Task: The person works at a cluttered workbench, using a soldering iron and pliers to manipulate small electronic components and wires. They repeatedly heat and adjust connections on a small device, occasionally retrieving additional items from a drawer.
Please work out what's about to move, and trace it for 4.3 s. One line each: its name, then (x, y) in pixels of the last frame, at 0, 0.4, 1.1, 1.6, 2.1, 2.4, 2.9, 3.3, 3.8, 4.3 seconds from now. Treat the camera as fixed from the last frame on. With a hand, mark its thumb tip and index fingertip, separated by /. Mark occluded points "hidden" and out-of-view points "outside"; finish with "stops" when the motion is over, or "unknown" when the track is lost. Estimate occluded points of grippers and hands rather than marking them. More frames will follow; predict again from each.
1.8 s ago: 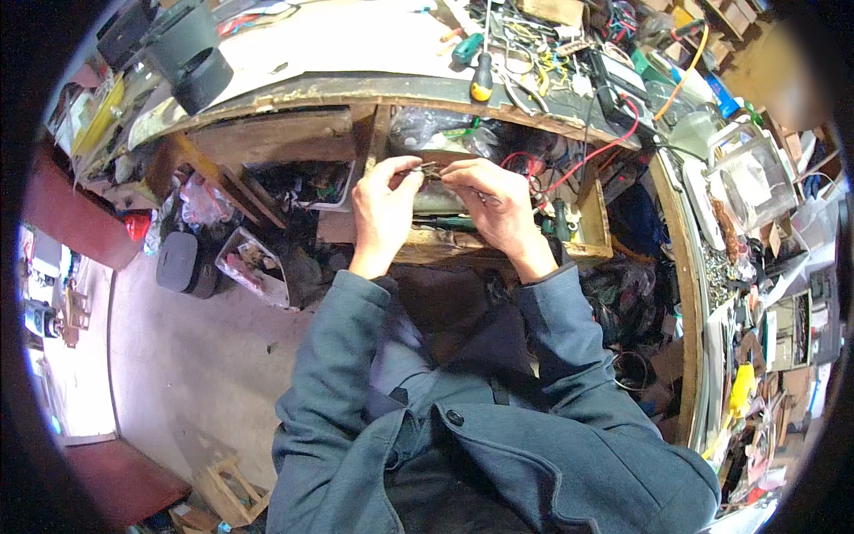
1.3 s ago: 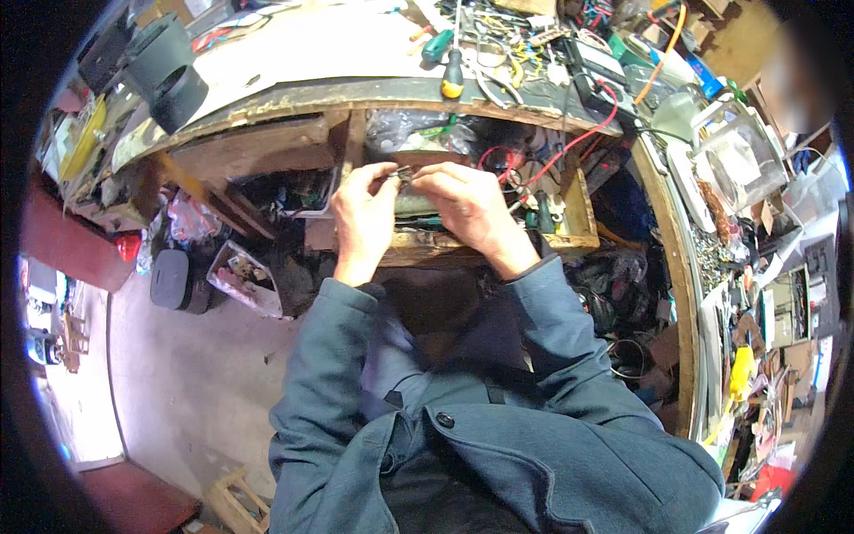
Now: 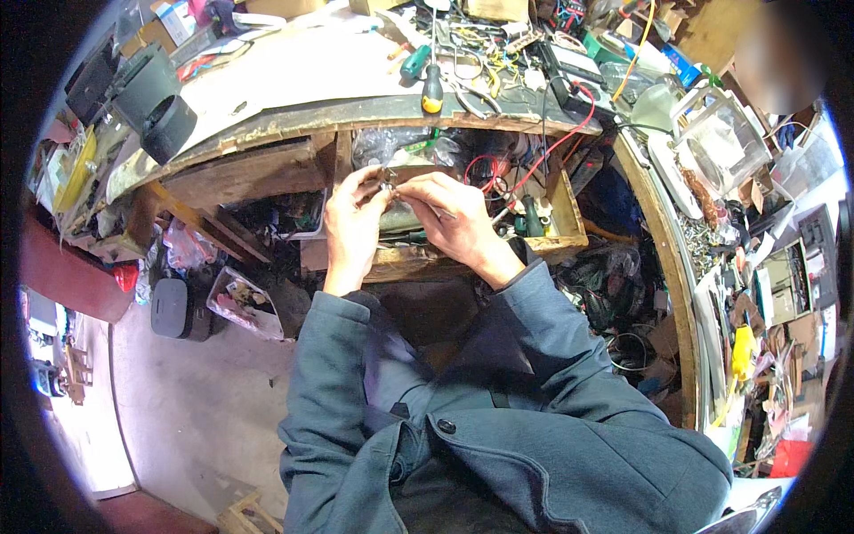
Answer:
thin flat metal file: (407, 199) (417, 209) stops
left hand: (388, 192)/(381, 170) (391, 192)/(385, 174) (388, 195)/(384, 182) stops
right hand: (409, 201)/(405, 190) (407, 210)/(401, 195) (404, 219)/(394, 200) (409, 213)/(399, 198) (407, 207)/(399, 195) (407, 206)/(399, 195) (406, 205)/(401, 197) (409, 210)/(403, 197) stops

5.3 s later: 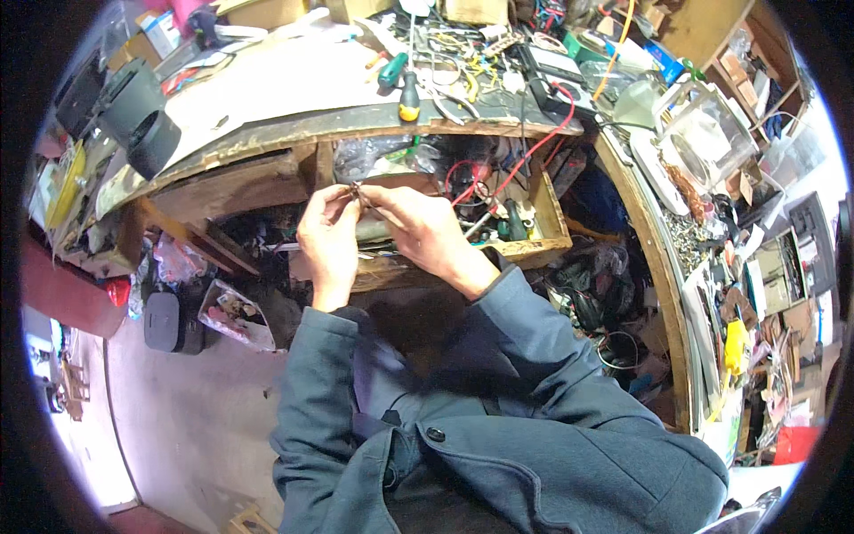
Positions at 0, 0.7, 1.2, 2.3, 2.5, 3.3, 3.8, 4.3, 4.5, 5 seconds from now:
thin flat metal file: (376, 211) (377, 206) hidden hidden hidden hidden hidden (365, 201) (362, 196) hidden
left hand: (359, 201)/(351, 188) (365, 204)/(360, 189) (364, 203)/(360, 190) (363, 203)/(361, 189) (361, 201)/(360, 187) (360, 201)/(354, 185) (361, 198)/(353, 186) (342, 186)/(361, 188) (341, 183)/(361, 188) (339, 190)/(361, 199)
right hand: (384, 212)/(374, 192) (385, 216)/(391, 214) (381, 209)/(389, 208) (374, 213)/(382, 204) (375, 208)/(384, 201) (376, 204)/(385, 196) (377, 210)/(388, 203) (368, 206)/(377, 204) (363, 205)/(374, 202) (372, 199)/(385, 191)

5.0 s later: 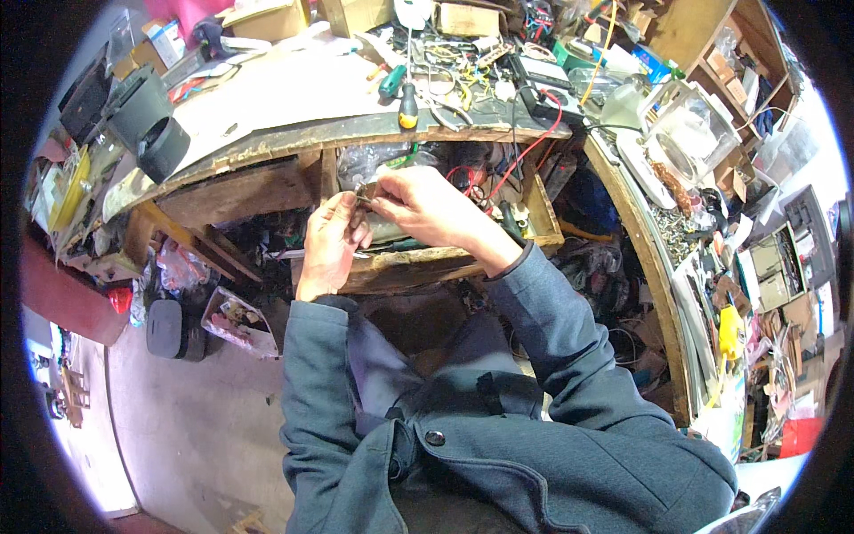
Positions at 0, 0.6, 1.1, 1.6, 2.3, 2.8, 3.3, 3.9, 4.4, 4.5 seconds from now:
small metal thermostat switch: (363, 195) (364, 202) (383, 279) (348, 286) (298, 295) (323, 295) (329, 302) (335, 310) (349, 335) (355, 340)
thin flat metal file: hidden hidden hidden hidden (407, 249) (363, 285) (351, 310) (353, 317) (374, 342) (375, 345)
left hand: (344, 193)/(364, 202) (350, 193)/(368, 203) (399, 292)/(398, 290) (424, 453)/(412, 440) (274, 286)/(292, 269) (305, 297)/(319, 272) (319, 309)/(319, 283) (329, 319)/(325, 292) (345, 345)/(347, 318) (351, 351)/(351, 321)
right hand: (375, 201)/(387, 195) (377, 215)/(387, 207) (421, 299)/(419, 287) (460, 451)/(450, 434) (419, 249)/(429, 248) (396, 304)/(384, 282) (385, 323)/(368, 309) (384, 329)/(369, 315) (405, 349)/(397, 342) (404, 353)/(399, 346)

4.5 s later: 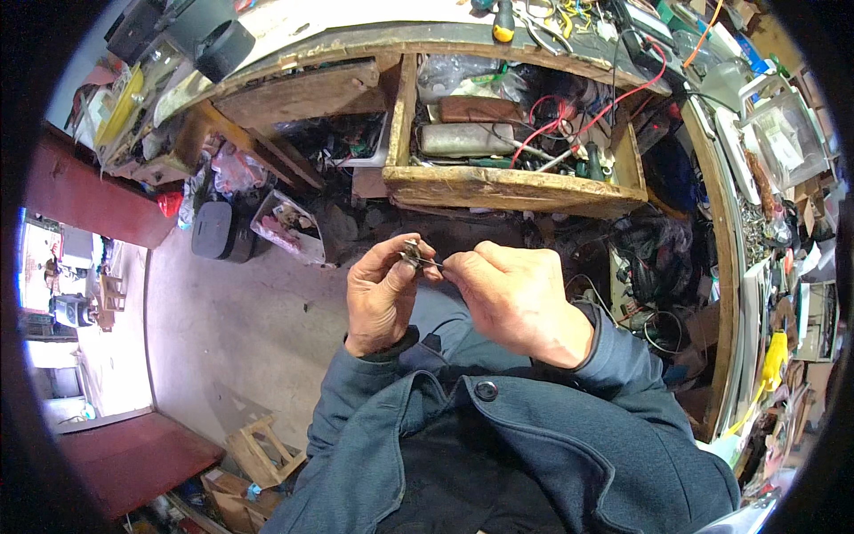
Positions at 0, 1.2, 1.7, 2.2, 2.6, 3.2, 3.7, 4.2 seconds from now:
small metal thermostat switch: (410, 254) (425, 285) (427, 287) (406, 271) (390, 260) (412, 280) (420, 305) (422, 307)
thin flat metal file: (431, 263) (438, 291) (440, 292) (401, 291) (457, 263) (426, 286) (431, 312) (431, 313)
left hand: (402, 265)/(409, 233) (434, 307)/(427, 276) (439, 300)/(437, 269) (480, 306)/(485, 286) (399, 272)/(404, 244) (423, 293)/(423, 258) (428, 325)/(434, 284) (424, 323)/(434, 290)
right hand: (461, 277)/(458, 268) (480, 304)/(459, 283) (483, 311)/(463, 283) (457, 324)/(449, 304) (482, 280)/(495, 283) (465, 301)/(454, 287) (470, 337)/(464, 315) (463, 336)/(458, 317)

